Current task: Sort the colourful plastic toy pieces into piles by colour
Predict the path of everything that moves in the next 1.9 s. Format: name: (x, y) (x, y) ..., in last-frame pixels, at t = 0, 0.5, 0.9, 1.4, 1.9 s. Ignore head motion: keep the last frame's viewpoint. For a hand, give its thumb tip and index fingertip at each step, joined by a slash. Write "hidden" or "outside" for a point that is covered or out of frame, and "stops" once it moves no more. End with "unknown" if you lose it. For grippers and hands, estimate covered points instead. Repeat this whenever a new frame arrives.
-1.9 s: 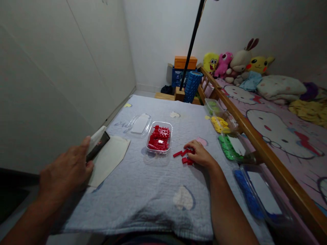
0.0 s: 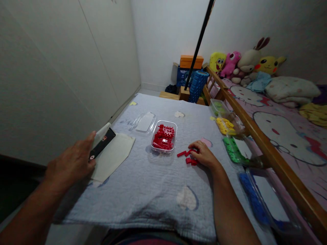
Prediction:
left hand: (95, 154)/(94, 133) (96, 154)/(93, 134) (95, 152)/(93, 134) (91, 159)/(92, 133) (89, 162)/(92, 134)

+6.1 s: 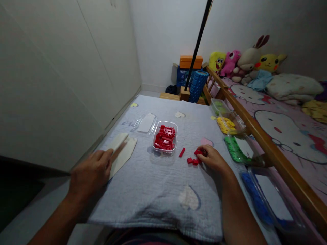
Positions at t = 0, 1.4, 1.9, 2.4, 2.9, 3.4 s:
cream folding cover: (114, 153) (114, 152) (115, 152) (116, 150) (109, 158) (109, 158)
red toy brick: (199, 152) (171, 133) hidden hidden hidden hidden
small red toy brick: hidden hidden (200, 160) (201, 159) (186, 142) hidden
left hand: (110, 160)/(113, 153) (118, 162)/(119, 163) (117, 163)/(119, 164) (123, 162)/(123, 160) (155, 132)/(153, 128) (157, 133)/(156, 129)
right hand: (198, 155)/(196, 152) (169, 135)/(166, 132) (191, 137)/(190, 134) (202, 162)/(197, 159) (186, 144)/(184, 143) (189, 140)/(185, 136)

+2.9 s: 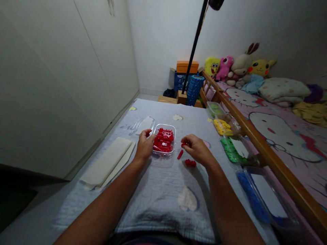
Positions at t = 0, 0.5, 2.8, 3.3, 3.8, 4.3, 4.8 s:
long thin red toy piece: (180, 154) (180, 154) (180, 154) (180, 154) (184, 149) (179, 141) hidden
left hand: (153, 135)/(151, 131) (155, 136)/(155, 132) (160, 139)/(158, 134) unknown
right hand: (184, 146)/(181, 145) (186, 142)/(183, 138) (174, 135)/(173, 129) (185, 153)/(180, 150) (186, 149)/(186, 149) (184, 142)/(185, 141) (181, 142)/(181, 143)

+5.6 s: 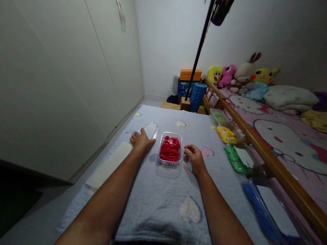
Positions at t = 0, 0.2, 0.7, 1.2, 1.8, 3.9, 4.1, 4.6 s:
clear lid with white label: (150, 131) (151, 132) (150, 126) (176, 139) (155, 124) (171, 146) stops
left hand: (154, 140)/(142, 130) (155, 141)/(142, 127) (145, 132)/(141, 128) (168, 142)/(167, 145) (158, 138)/(155, 138) (163, 142)/(161, 141) stops

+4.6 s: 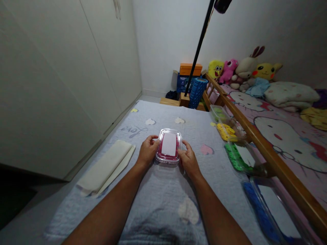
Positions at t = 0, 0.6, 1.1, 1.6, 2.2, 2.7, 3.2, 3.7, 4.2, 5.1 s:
clear tub of red pieces: (169, 149) (169, 147) (172, 146) (173, 147) (173, 146) (173, 146) (173, 146) (183, 137) (186, 136) (207, 119)
clear lid with white label: (169, 144) (170, 143) (173, 142) (173, 142) (173, 142) (173, 142) (173, 141) (184, 133) (187, 132) (208, 116)
left hand: (161, 140)/(159, 138) (162, 140)/(163, 137) (162, 139)/(163, 142) (168, 151)/(165, 145) (169, 151)/(166, 145) (168, 152)/(165, 144) (164, 142)/(163, 142) (165, 146)/(165, 143) (164, 149)/(166, 147) (165, 149)/(166, 148)

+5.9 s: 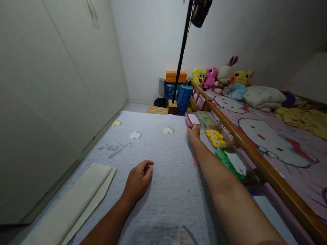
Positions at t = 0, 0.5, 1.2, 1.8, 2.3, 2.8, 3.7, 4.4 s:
clear tub of blue pieces: (266, 212) (266, 212) (266, 212) (272, 229) (215, 200) (174, 170) (157, 166) (160, 169)
clear lid with white label: (272, 214) (272, 214) (272, 214) (282, 228) (220, 198) (175, 165) (161, 163) (161, 164)
left hand: (153, 168)/(154, 166) (153, 168)/(154, 166) (153, 169)/(154, 166) (154, 170)/(154, 167) (154, 171)/(155, 167) (157, 173)/(159, 164) (155, 166)/(148, 151) (159, 192)/(151, 153)
right hand: (190, 130)/(191, 125) (186, 133)/(191, 125) (217, 175)/(216, 164) (250, 200)/(250, 198) (200, 187)/(198, 185) (164, 171)/(169, 165) (156, 177)/(158, 178) (149, 189)/(152, 186)

